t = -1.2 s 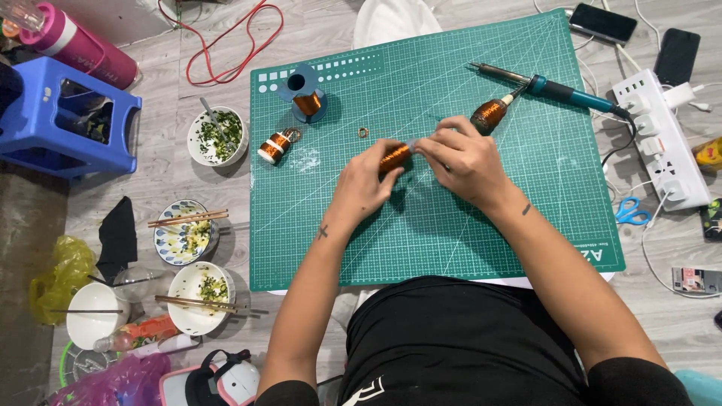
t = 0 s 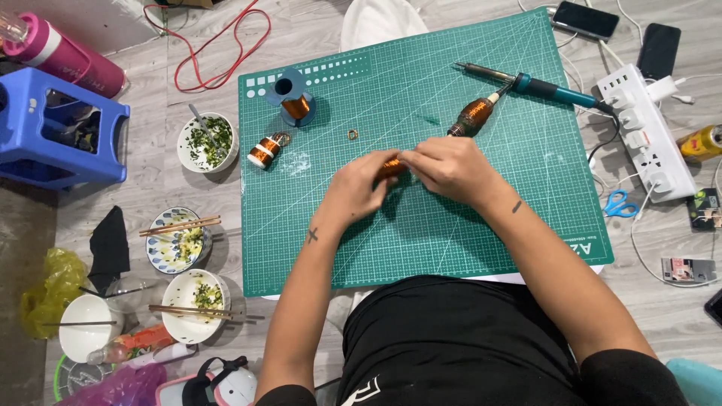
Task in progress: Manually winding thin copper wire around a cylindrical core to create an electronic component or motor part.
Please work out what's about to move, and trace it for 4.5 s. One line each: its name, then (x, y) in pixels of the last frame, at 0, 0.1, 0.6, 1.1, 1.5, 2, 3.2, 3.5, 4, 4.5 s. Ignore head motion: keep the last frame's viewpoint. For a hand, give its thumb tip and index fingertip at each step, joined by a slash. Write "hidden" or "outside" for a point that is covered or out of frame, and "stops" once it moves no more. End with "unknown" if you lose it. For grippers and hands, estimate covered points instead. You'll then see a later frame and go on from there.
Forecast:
gray tube wound with copper wire: (391, 167) (399, 181) (363, 145) (373, 150) (402, 187) (375, 158) (374, 166) (375, 171) (391, 199) (375, 164)
left hand: (391, 179)/(397, 150) (398, 192)/(402, 159) (376, 151)/(369, 128) (380, 160)/(377, 133) (393, 197)/(398, 170) (382, 172)/(380, 138) (372, 182)/(375, 147) (367, 183)/(375, 155) (383, 209)/(393, 172) (377, 176)/(372, 150)
right hand: (408, 156)/(402, 155) (415, 148)/(408, 147) (403, 161)/(400, 161) (403, 161)/(396, 160) (412, 156)/(404, 158) (404, 173)/(397, 177) (404, 182)/(400, 186) (402, 187)/(393, 190) (409, 178)/(397, 174) (403, 190)/(398, 193)

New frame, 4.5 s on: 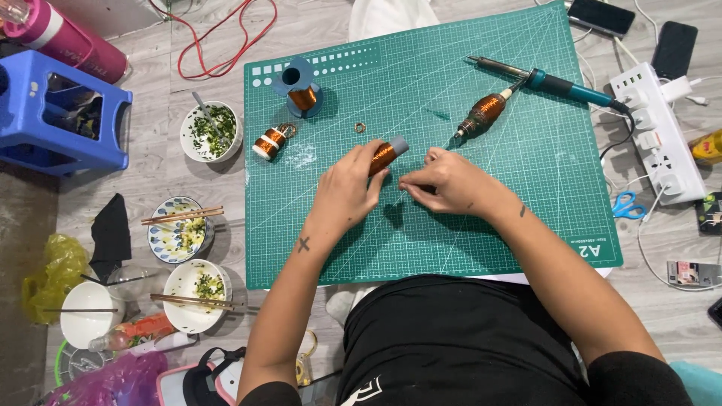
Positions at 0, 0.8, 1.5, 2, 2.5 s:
gray tube wound with copper wire: (381, 157) (399, 188) (399, 169) (399, 180) (398, 131)
left hand: (382, 169)/(378, 141) (396, 200)/(409, 160) (387, 178)/(400, 151) (391, 195)/(407, 156) (394, 141)/(402, 113)
right hand: (409, 184)/(403, 187) (414, 159)/(407, 161) (418, 163)/(409, 162) (417, 160)/(415, 161) (418, 150)/(414, 158)

